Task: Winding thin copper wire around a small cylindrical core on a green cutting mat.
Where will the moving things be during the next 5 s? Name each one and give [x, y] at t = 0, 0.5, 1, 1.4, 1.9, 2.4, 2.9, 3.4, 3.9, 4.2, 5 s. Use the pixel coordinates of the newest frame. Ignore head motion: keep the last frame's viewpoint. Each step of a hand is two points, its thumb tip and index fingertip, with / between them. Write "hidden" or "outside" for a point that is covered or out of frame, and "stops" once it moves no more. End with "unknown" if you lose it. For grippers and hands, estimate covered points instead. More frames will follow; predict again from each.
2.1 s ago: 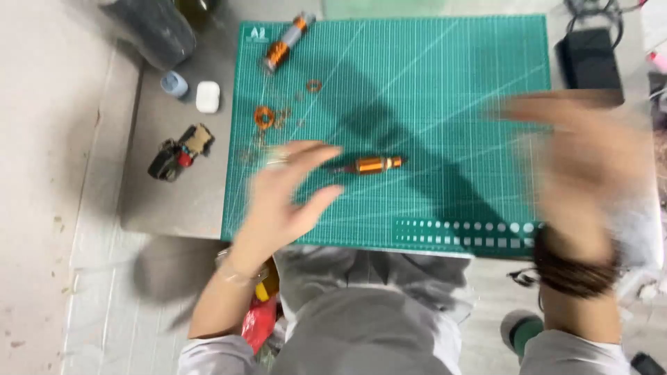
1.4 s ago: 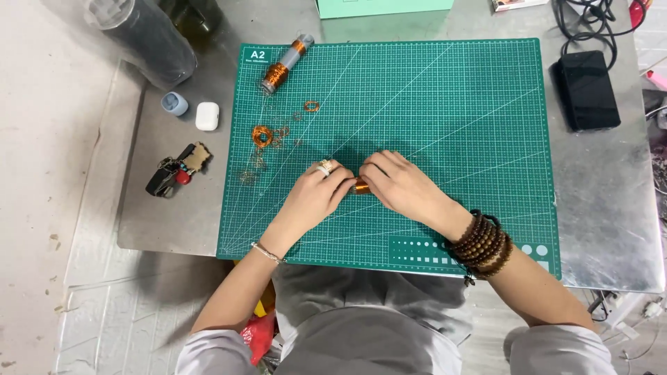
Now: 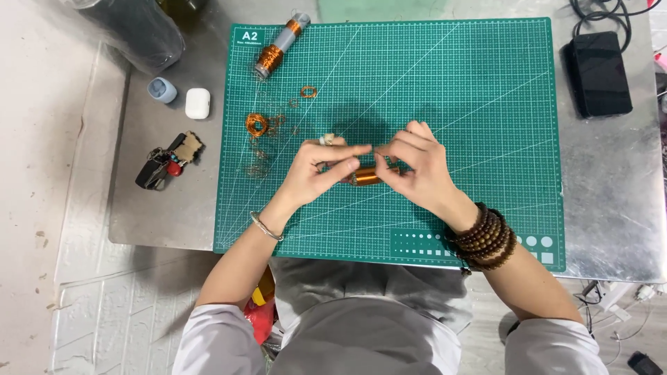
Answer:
thin copper wire strand: [374, 152] [372, 162] [381, 139] [397, 126] [422, 115] [401, 124] [376, 166] [376, 171] [382, 172] [378, 166] [377, 164]
left hand: [354, 161]/[365, 159] [365, 157]/[358, 155] [342, 143]/[335, 147] [337, 138]/[331, 144] [344, 138]/[334, 143] [355, 153]/[362, 144] [364, 170]/[377, 162] [360, 173]/[379, 172] [367, 178]/[376, 175] [365, 172]/[365, 171] [358, 165]/[357, 168]
right hand: [376, 152]/[375, 157] [392, 153]/[394, 165] [434, 129]/[436, 142] [475, 112]/[476, 123] [517, 95]/[519, 109] [457, 98]/[441, 101] [377, 169]/[363, 165] [378, 174]/[370, 173] [386, 165]/[383, 167] [389, 170]/[383, 167] [390, 158]/[393, 169]

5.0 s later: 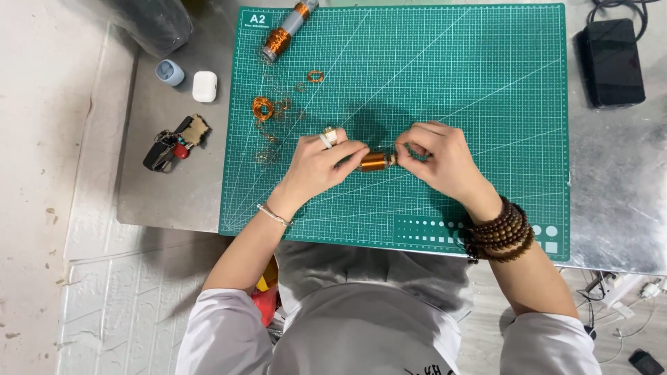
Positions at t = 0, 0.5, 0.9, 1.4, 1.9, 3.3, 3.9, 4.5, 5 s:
small copper-wound core with pointed red tip: [373, 161] [373, 161] [373, 161] [373, 161] [373, 161] [373, 161] [373, 161] [372, 162] [413, 131]
thin copper wire strand: [382, 149] [396, 125] [414, 110] [433, 91] [387, 101] [405, 136] [403, 128] [344, 98] [360, 112]
left hand: [364, 150]/[363, 153] [350, 136]/[349, 140] [343, 130]/[341, 127] [325, 116]/[323, 113] [320, 113]/[322, 106] [389, 137]/[386, 139] [371, 125]/[367, 130] [337, 94]/[341, 96] [360, 113]/[362, 109]
right hand: [396, 144]/[399, 154] [432, 117]/[432, 126] [500, 90]/[494, 96] [546, 72]/[539, 78] [531, 96]/[526, 98] [419, 140]/[412, 139] [433, 128]/[430, 129] [377, 176]/[375, 149] [420, 146]/[416, 116]

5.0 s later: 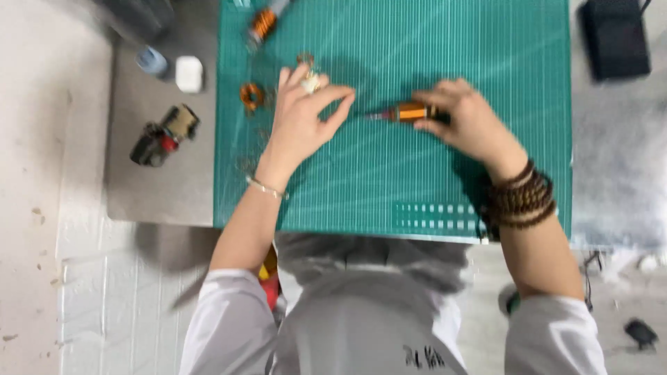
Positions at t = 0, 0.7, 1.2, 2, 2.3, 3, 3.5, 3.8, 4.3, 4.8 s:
thin copper wire strand: [353, 95] [373, 111] [374, 114] [377, 115] [379, 110] [390, 114] [392, 120] [389, 117] [391, 116] [389, 126]
left hand: [353, 95]/[355, 91] [370, 113]/[371, 110] [372, 116]/[372, 115] [373, 117]/[375, 115] [374, 114]/[376, 112] [383, 113]/[390, 108] [386, 121]/[392, 114] [378, 112]/[382, 111] [372, 110]/[379, 113] [384, 120]/[387, 124]
right hand: [417, 128]/[412, 97] [433, 118]/[427, 100] [432, 120]/[426, 99] [429, 122]/[424, 102] [428, 124]/[426, 103] [394, 126]/[383, 107] [384, 128]/[377, 143] [404, 126]/[395, 125] [411, 128]/[403, 127] [397, 129]/[388, 130]

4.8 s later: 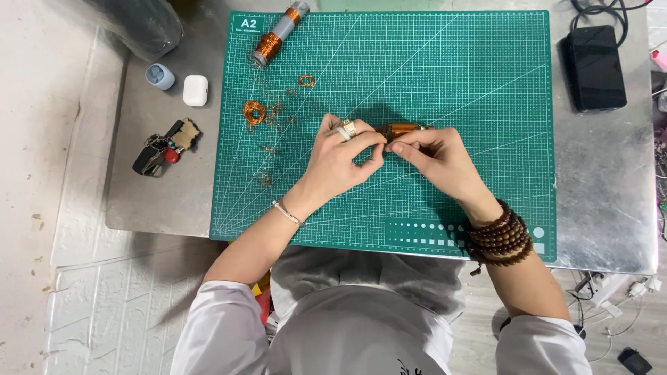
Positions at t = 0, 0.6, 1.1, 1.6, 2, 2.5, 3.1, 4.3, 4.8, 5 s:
left hand: [382, 140]/[385, 144] [386, 148]/[390, 134] [378, 152]/[380, 152] [384, 150]/[386, 145] [380, 151]/[381, 152] [381, 158]/[378, 158] [371, 153]/[370, 156] [386, 150]/[389, 150] [371, 137]/[379, 142] [356, 126]/[364, 130]
right hand: [395, 149]/[386, 150] [390, 152]/[382, 155] [393, 154]/[385, 157] [398, 151]/[389, 153] [393, 153]/[385, 156] [392, 157]/[383, 160] [403, 154]/[402, 157] [398, 152]/[396, 153] [396, 152]/[392, 156] [393, 152]/[391, 158]

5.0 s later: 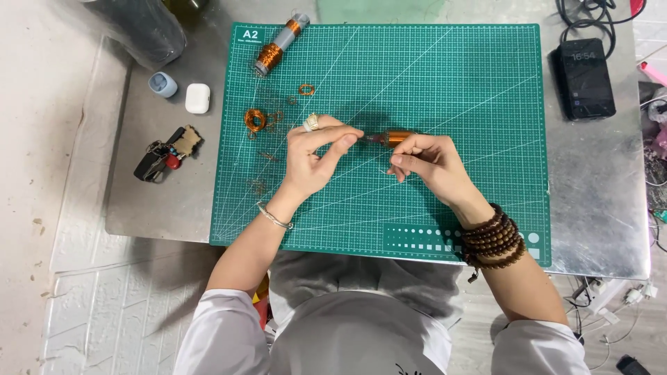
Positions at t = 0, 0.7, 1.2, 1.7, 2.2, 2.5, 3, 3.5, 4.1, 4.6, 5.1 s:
thin copper wire strand: [378, 146] [342, 139] [405, 140] [389, 142] [388, 115] [404, 146] [435, 134] [454, 138] [463, 152] [468, 161] [424, 164]
left hand: [354, 133]/[362, 137] [294, 108]/[311, 112] [371, 140]/[377, 116] [387, 161]/[390, 159] [385, 159]/[391, 163] [386, 157]/[392, 160] [388, 166]/[391, 163] [395, 177]/[400, 177] [393, 180]/[385, 193] [382, 183]/[379, 195] [387, 178]/[389, 170]
right hand: [391, 159]/[388, 164] [387, 170]/[381, 176] [414, 142]/[408, 142] [390, 153]/[388, 155] [391, 148]/[388, 148] [420, 129]/[417, 125] [495, 92]/[492, 100] [526, 91]/[526, 99] [560, 89]/[568, 91] [616, 89]/[612, 91] [469, 109]/[463, 110]

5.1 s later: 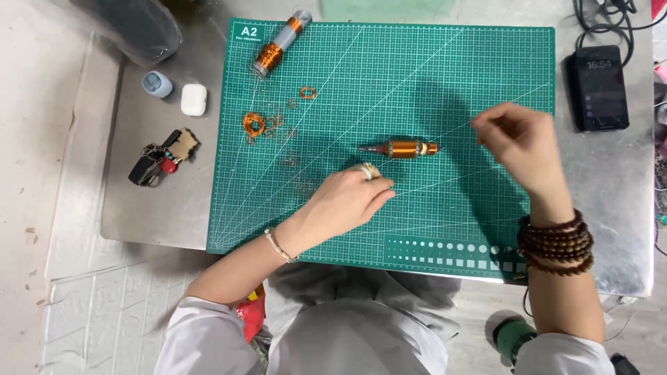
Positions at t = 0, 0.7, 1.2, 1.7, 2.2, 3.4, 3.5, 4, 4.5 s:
thin copper wire strand: [429, 182] [408, 160] [404, 164] [404, 165] [403, 169] [405, 167] [406, 166] [408, 164] [412, 144]
left hand: [391, 196]/[392, 186] [400, 163]/[405, 158] [393, 165]/[397, 165] [395, 165]/[398, 167] [390, 170]/[393, 175] [398, 168]/[397, 169] [396, 167]/[396, 169] [393, 165]/[394, 169] [377, 145]/[378, 145]
right hand: [478, 126]/[472, 127] [412, 161]/[407, 159] [411, 166]/[406, 163] [409, 172]/[406, 168] [411, 171]/[406, 171] [412, 172]/[410, 169] [413, 168]/[409, 165] [419, 169]/[415, 168] [441, 148]/[442, 151]

